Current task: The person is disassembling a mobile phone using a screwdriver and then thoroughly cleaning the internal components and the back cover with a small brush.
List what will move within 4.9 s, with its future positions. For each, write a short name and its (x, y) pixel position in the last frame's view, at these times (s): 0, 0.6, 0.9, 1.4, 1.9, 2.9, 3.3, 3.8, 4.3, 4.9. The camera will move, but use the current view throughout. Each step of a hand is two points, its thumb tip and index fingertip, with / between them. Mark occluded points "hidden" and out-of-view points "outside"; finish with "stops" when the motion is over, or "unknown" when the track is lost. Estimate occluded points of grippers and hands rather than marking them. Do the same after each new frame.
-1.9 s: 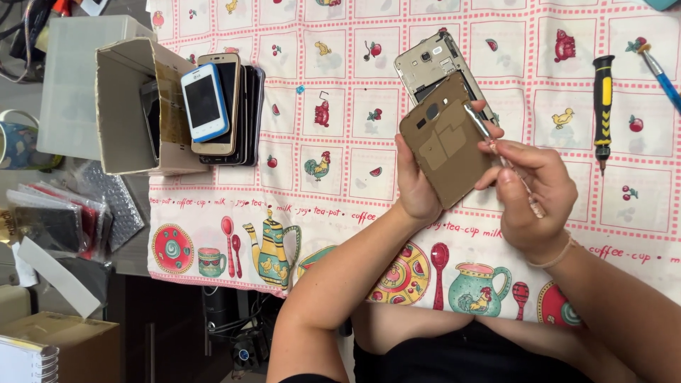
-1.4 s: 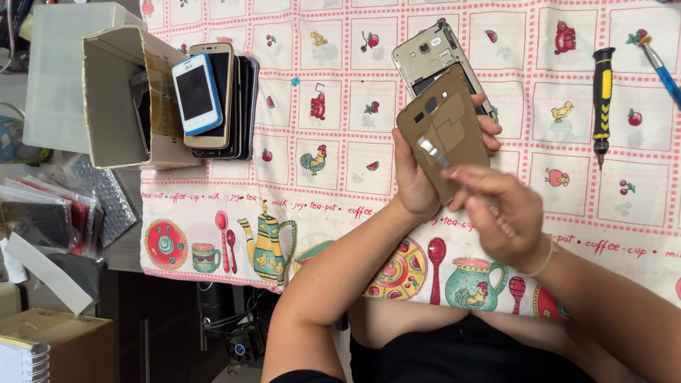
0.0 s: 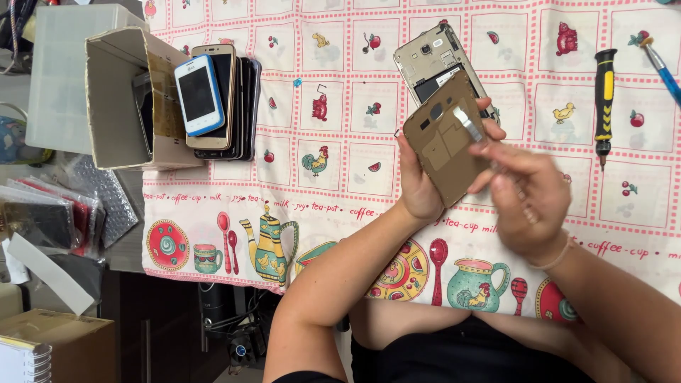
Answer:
gold phone back cover: (447, 137) (448, 139) (449, 140) (452, 140) (457, 141) (461, 143) (458, 144) (455, 145) (458, 146) (462, 145)
small pink patterned brush: (495, 164) (465, 195) (466, 194) (467, 193) (478, 185) (476, 186) (486, 179) (512, 153) (501, 163) (509, 163)
left hand: (399, 139)/(486, 104) (398, 140)/(485, 105) (400, 142)/(486, 106) (405, 143)/(489, 108) (409, 144)/(492, 109) (417, 148)/(497, 113) (412, 149)/(497, 113) (408, 145)/(487, 116) (412, 144)/(486, 107) (415, 149)/(491, 111)
right hand: (497, 177)/(494, 160) (471, 209)/(465, 188) (471, 206)/(466, 185) (475, 204)/(470, 183) (482, 199)/(479, 179) (485, 202)/(481, 178) (491, 193)/(489, 172) (514, 167)/(514, 148) (508, 175)/(506, 154) (511, 179)/(511, 157)

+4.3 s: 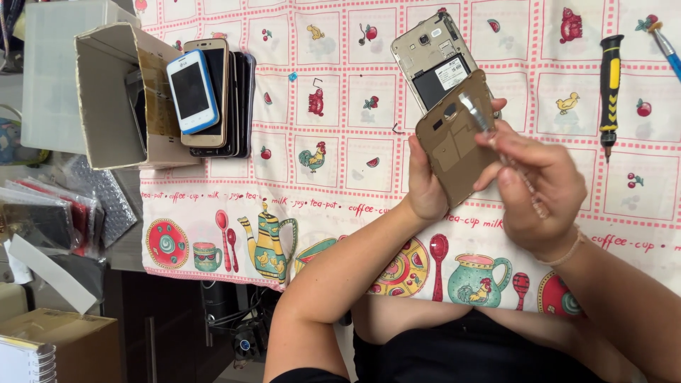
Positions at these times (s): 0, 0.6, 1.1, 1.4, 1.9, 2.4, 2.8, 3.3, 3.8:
gold phone back cover: (459, 137) (462, 136) (462, 138) (460, 140) (460, 140) (455, 137) (451, 134) (448, 132) (401, 94)
small pink patterned brush: (502, 154) (511, 154) (523, 143) (531, 137) (522, 145) (518, 145) (506, 154) (494, 165) (603, 125)
left hand: (411, 137)/(487, 97) (414, 141)/(492, 100) (413, 140)/(491, 109) (411, 140)/(493, 105) (409, 135)/(493, 103) (405, 134)/(494, 106) (401, 133)/(499, 99) (399, 136)/(491, 97) (332, 93)/(414, 46)
right hand: (510, 167)/(508, 145) (513, 171)/(513, 148) (526, 157)/(527, 136) (536, 151)/(535, 132) (522, 161)/(521, 141) (521, 158)/(520, 139) (510, 167)/(506, 147) (496, 179)/(494, 157) (561, 170)/(594, 126)

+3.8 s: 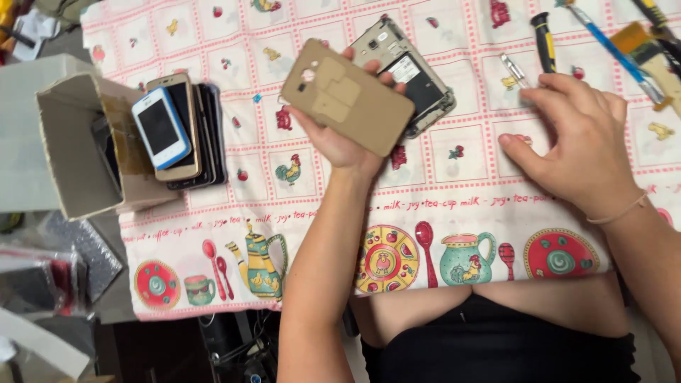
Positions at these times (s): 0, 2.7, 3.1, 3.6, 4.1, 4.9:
small pink patterned brush: (528, 96) (514, 93) stops
blue double-ended brush: (615, 52) hidden (451, 118) (491, 125) (465, 160) (491, 123)
left hand: (286, 107)/(351, 54) (293, 98)/(350, 43) (286, 99)/(348, 46) (295, 106)/(362, 49) (299, 115)/(366, 56) (304, 114)/(377, 61)

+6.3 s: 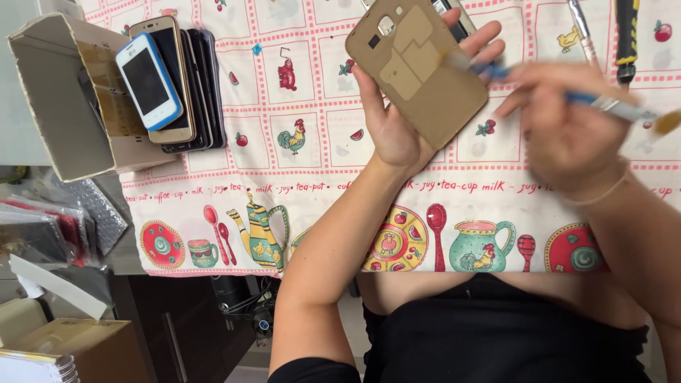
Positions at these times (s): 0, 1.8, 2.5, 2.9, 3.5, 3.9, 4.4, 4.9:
gold phone back cover: (417, 68) (433, 74) (447, 79) (453, 82) (471, 89) (477, 92) (486, 96) (476, 88)
blue double-ended brush: (553, 91) hidden outside (600, 87) (551, 122) (576, 93) (601, 79) (596, 123)
left hand: (355, 71)/(454, 16) (374, 52)/(473, 20) (398, 45)/(486, 28) (406, 53)/(493, 49) (424, 56)/(507, 60) (436, 66)/(494, 70) (446, 72)/(513, 80) (436, 68)/(501, 66)
right hand: (543, 89)/(517, 86) outside outside (519, 72)/(514, 73) (471, 119)/(468, 110) (499, 82)/(497, 76) (531, 56)/(527, 52) (521, 96)/(513, 100)

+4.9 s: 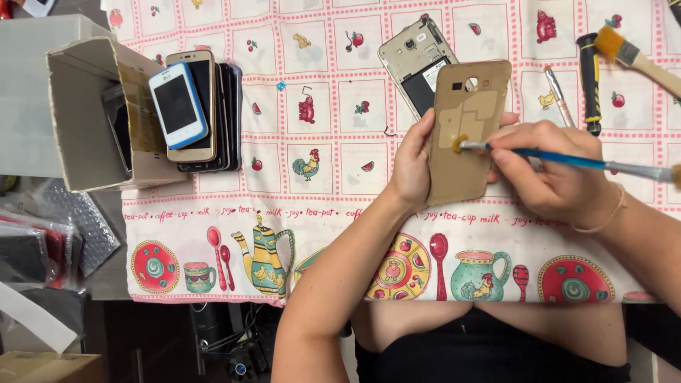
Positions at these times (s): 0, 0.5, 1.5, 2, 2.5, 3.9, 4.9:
gold phone back cover: (467, 132) (474, 139) (451, 123) (445, 119) (416, 107) (392, 91) (396, 97)
blue double-ended brush: (569, 160) (573, 137) (576, 115) (567, 117) (496, 185) (572, 141) (572, 141)
long black paintbrush: hidden hidden hidden hidden hidden outside (575, 183)
left hand: (434, 114)/(488, 116) (438, 117)/(489, 123) (417, 100)/(478, 91) (408, 104)/(467, 88) (373, 99)/(427, 66) (349, 95)/(412, 54) (344, 111)/(432, 63)
right hand: (508, 138)/(501, 141) (504, 118)/(504, 113) (517, 108)/(512, 108) (502, 105)/(496, 99) (443, 181)/(440, 173) outside (469, 157)/(482, 151)

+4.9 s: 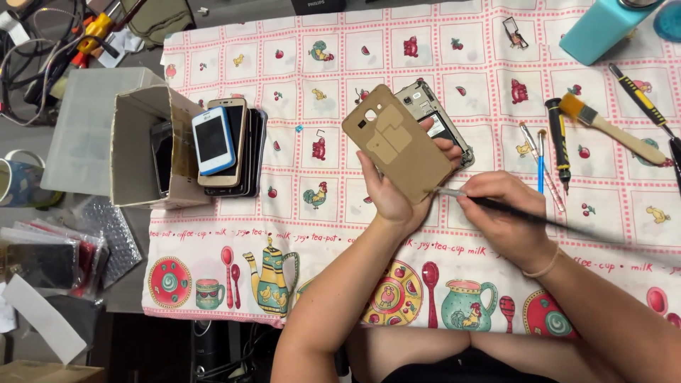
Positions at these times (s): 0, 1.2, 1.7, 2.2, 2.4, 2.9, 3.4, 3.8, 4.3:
gold phone back cover: (397, 144) (384, 142) (378, 142) (376, 143) (375, 143) (381, 144) stops
long black paintbrush: (553, 223) (509, 266) (522, 254) (526, 232) (506, 257) (522, 239) (506, 244) (496, 258) (490, 258)
left hand: (353, 152)/(428, 118) (342, 155)/(423, 124) (339, 156)/(414, 121) (339, 157)/(413, 122) (337, 157)/(410, 121) (343, 158)/(418, 123) stops
right hand: (460, 196)/(470, 191) (448, 223)/(442, 211) (462, 220)/(446, 206) (474, 201)/(457, 182) (454, 227)/(437, 211) (471, 207)/(457, 188) (458, 215)/(444, 199) (447, 229)/(434, 213) (456, 240)/(433, 218)

